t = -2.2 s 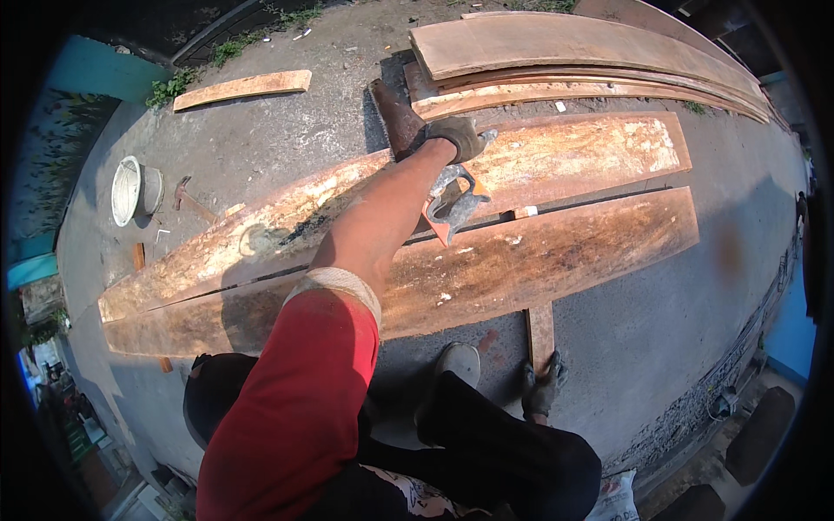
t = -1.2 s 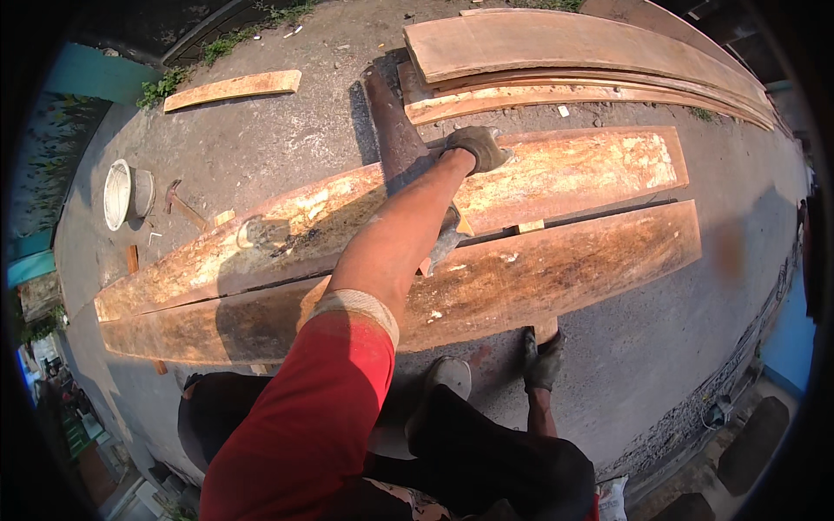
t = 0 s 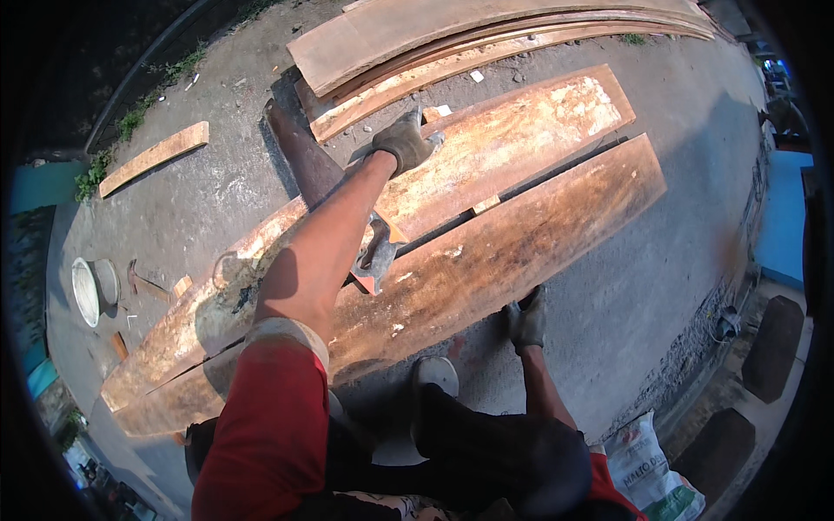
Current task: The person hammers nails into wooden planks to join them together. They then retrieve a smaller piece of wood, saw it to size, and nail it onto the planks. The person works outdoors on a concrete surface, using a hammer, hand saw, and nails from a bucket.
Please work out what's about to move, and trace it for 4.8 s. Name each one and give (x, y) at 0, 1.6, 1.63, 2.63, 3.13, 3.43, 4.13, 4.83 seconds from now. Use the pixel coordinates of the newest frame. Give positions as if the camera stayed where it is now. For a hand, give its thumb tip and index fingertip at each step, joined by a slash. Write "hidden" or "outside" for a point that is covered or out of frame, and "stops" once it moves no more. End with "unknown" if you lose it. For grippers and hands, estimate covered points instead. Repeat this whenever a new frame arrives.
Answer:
claw hammer with wooden handle: (146, 284) (141, 273) (144, 278) (243, 312) (210, 310) (198, 345) (243, 461) (268, 462)
long plank with pale patches: (397, 202) (176, 335) stops
steel nail: hidden hidden hidden hidden hidden (155, 353) (256, 398) (253, 396)
left hand: (441, 140)/(412, 108) (203, 344)/(171, 341) (205, 344)/(173, 342) (140, 336)/(140, 339) (143, 332)/(142, 330) (153, 349)/(160, 343) (253, 398)/(259, 391) (231, 378)/(240, 363)
right hand: (507, 302)/(535, 283) (169, 279)/(170, 268) (169, 279)/(173, 268) (265, 356)/(282, 356) (236, 347)/(256, 347) (228, 370)/(246, 369) (250, 462)/(265, 460) (264, 463)/(276, 456)

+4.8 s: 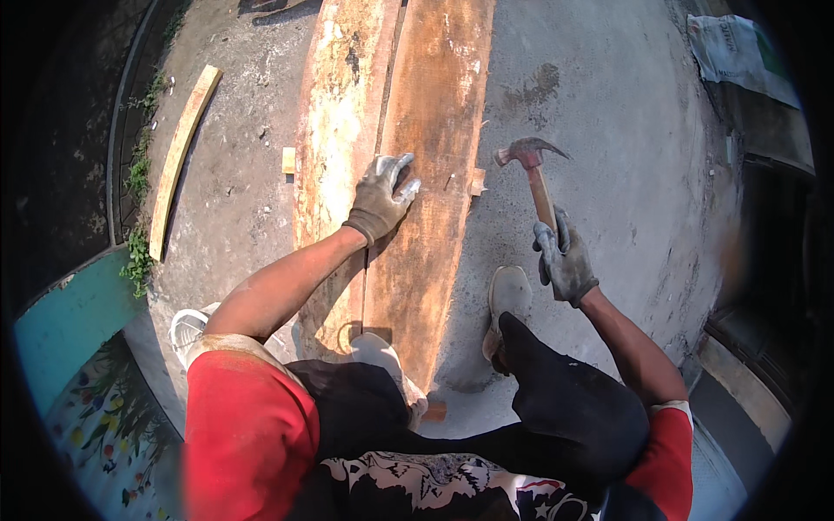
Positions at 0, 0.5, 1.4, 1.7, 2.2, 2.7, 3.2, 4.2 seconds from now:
claw hammer with wooden handle: (538, 190) (489, 257) (544, 238) (502, 208) (535, 235) (487, 198) (482, 206) (446, 195)
long plank with pale patches: (343, 104) (345, 106) (350, 151) stops
left hand: (413, 185)/(406, 153) (324, 180)/(282, 172) (423, 192)/(416, 151) (423, 193)/(415, 151) (422, 188)/(410, 145) (272, 357)/(267, 351) (264, 317)/(262, 321) (417, 169)/(414, 158)
right hand: (539, 230)/(538, 218) (492, 272)/(487, 271) (475, 278)/(497, 255) (477, 256)/(496, 237) (484, 252)/(493, 236) (482, 235)/(489, 233) (472, 243)/(477, 240) (454, 244)/(466, 219)

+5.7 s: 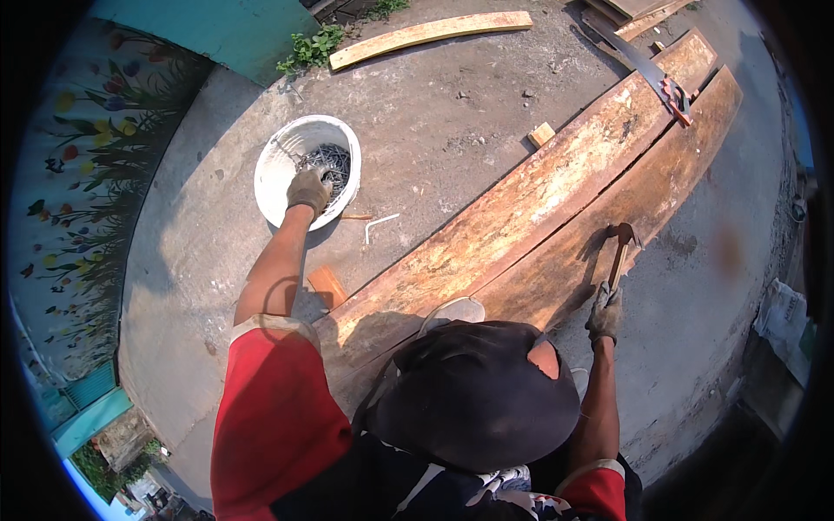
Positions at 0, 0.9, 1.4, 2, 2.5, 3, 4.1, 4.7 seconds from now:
claw hammer with wooden handle: (618, 260) (617, 260) (631, 245) (615, 217) (592, 224) (681, 193) (576, 55) (570, 73)
small bunch of steel nails: hidden (298, 167) (547, 174) (574, 189) (568, 193) (572, 180) (520, 169) (525, 171)
left hand: (327, 181)/(325, 169) (302, 167)/(302, 157) (548, 174)/(550, 164) (576, 191)/(576, 188) (568, 193)/(568, 186) (570, 183)/(577, 180) (531, 162)/(514, 185) (535, 166)/(521, 185)
right hand: (605, 284)/(603, 290) (602, 283)/(598, 294) (613, 271)/(607, 277) (606, 249)/(614, 244) (592, 256)/(597, 254) (688, 231)/(690, 240) (603, 76)/(597, 72) (595, 78)/(585, 74)

